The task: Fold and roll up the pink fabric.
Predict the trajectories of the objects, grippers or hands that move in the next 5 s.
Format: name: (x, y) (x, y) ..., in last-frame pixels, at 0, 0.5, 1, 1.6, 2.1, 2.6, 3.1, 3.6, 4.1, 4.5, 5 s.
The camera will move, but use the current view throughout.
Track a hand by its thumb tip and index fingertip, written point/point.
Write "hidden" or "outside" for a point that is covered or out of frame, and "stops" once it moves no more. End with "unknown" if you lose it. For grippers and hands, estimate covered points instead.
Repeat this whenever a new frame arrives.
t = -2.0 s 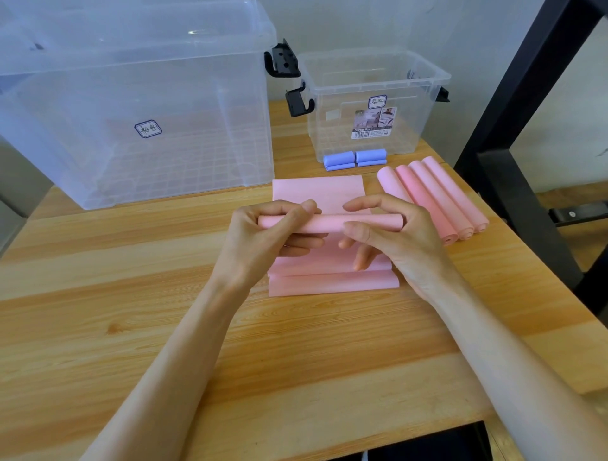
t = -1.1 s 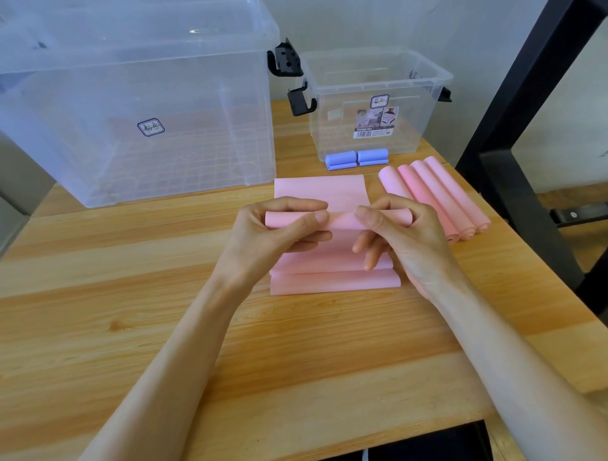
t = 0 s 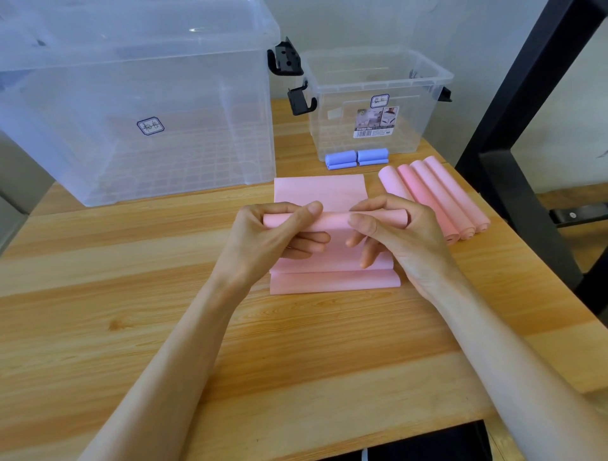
left hand: (318, 206)/(322, 219) (327, 220)/(326, 224) (328, 223)/(326, 220) (321, 212)/(323, 213) (325, 222)/(326, 203) (321, 210)/(327, 205) (322, 222)/(322, 209) (305, 203)/(331, 207) (314, 207)/(324, 209) (322, 218)/(322, 206) (316, 206)/(322, 210)
right hand: (350, 216)/(350, 212) (361, 206)/(355, 204) (364, 203)/(357, 216) (354, 215)/(353, 211) (356, 215)/(355, 220) (354, 219)/(356, 209) (349, 228)/(348, 202) (362, 210)/(355, 214) (351, 215)/(355, 194) (355, 212)/(358, 221) (351, 219)/(348, 214)

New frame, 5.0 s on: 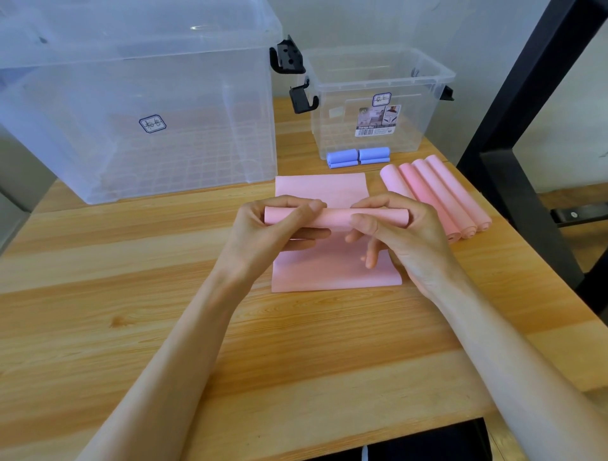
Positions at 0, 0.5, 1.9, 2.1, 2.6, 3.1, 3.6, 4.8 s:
left hand: (318, 204)/(324, 208) (312, 202)/(324, 211) (327, 217)/(323, 206) (323, 214)/(320, 212) (315, 212)/(322, 213) (314, 210)/(321, 210) (320, 213)/(323, 212) (312, 206)/(321, 211)

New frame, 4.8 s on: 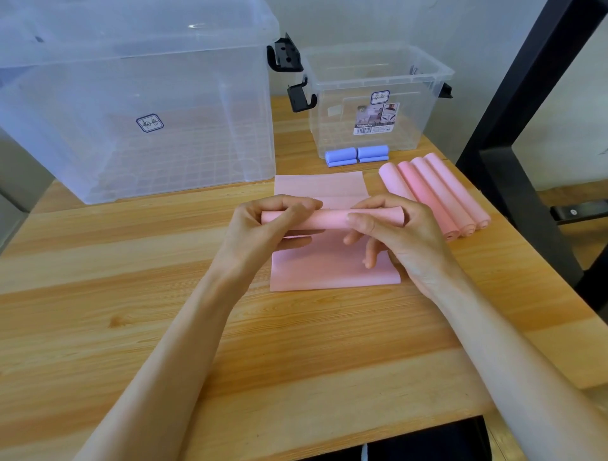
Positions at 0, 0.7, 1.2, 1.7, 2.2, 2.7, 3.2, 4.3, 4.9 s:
left hand: (310, 205)/(319, 210) (318, 215)/(322, 212) (320, 215)/(322, 212) (317, 208)/(321, 207) (315, 206)/(319, 213) (318, 210)/(319, 215) (316, 213)/(317, 217) stops
right hand: (351, 218)/(349, 216) (356, 209)/(346, 215) (354, 212)/(345, 219) (347, 223)/(342, 222) (347, 223)/(342, 217) (345, 228)/(341, 214) (344, 232)/(339, 220) stops

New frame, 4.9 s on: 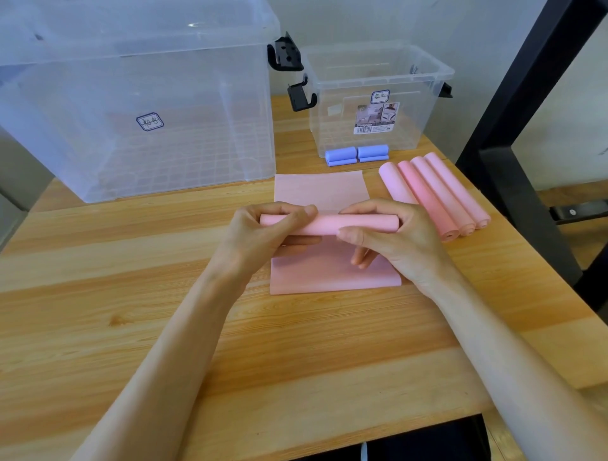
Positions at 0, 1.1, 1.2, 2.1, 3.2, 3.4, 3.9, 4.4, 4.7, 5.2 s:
left hand: (313, 210)/(314, 217) (314, 216)/(314, 217) (316, 215)/(314, 220) (321, 215)/(322, 207) (319, 211)/(321, 209) (317, 214)/(318, 210) (321, 215)/(320, 207) (323, 218)/(320, 207) (318, 211)/(315, 211) (321, 216)/(320, 211)
right hand: (340, 232)/(341, 217) (341, 231)/(341, 211) (339, 234)/(340, 216) (352, 216)/(344, 219) (350, 216)/(343, 218) (348, 218)/(342, 212) (353, 214)/(344, 213) (349, 218)/(341, 219) (341, 227)/(343, 199) (356, 205)/(349, 218)

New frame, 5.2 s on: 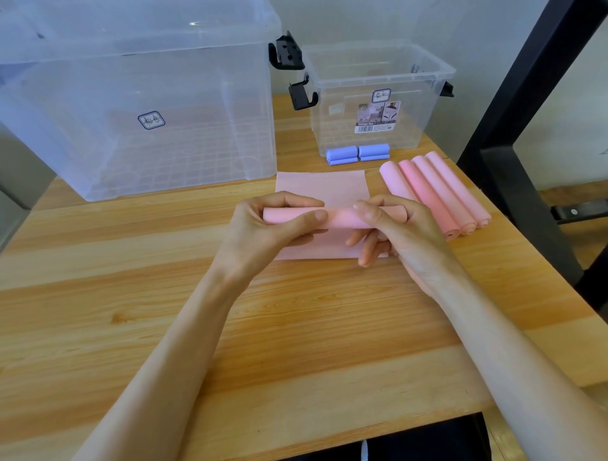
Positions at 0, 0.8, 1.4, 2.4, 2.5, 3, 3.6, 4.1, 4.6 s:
right hand: (357, 204)/(350, 217) (348, 221)/(343, 198) (342, 224)/(345, 205) (353, 211)/(346, 219) (351, 212)/(344, 216) (353, 211)/(346, 222) (349, 215)/(345, 222) (346, 219)/(344, 218) (344, 223)/(345, 214)

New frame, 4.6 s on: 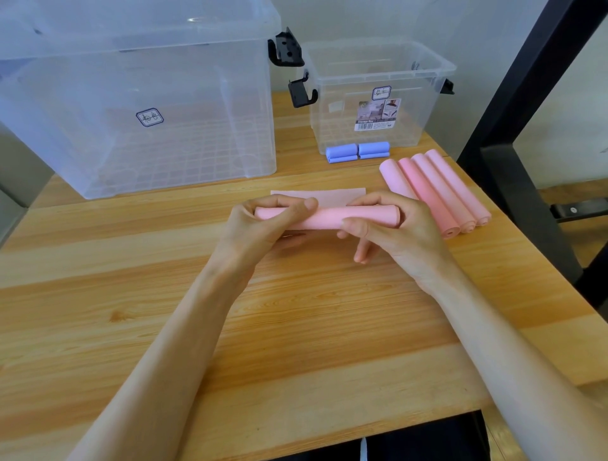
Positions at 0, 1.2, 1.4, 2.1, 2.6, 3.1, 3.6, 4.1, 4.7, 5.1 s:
left hand: (314, 204)/(315, 209) (316, 204)/(316, 210) (324, 213)/(320, 209) (318, 208)/(315, 207) (318, 208)/(318, 205) (315, 205)/(317, 207) (313, 206)/(314, 210) stops
right hand: (344, 221)/(345, 212) (346, 215)/(342, 212) (358, 202)/(345, 216) (349, 210)/(346, 208) (349, 213)/(345, 215) (352, 209)/(348, 215) (340, 227)/(343, 212) stops

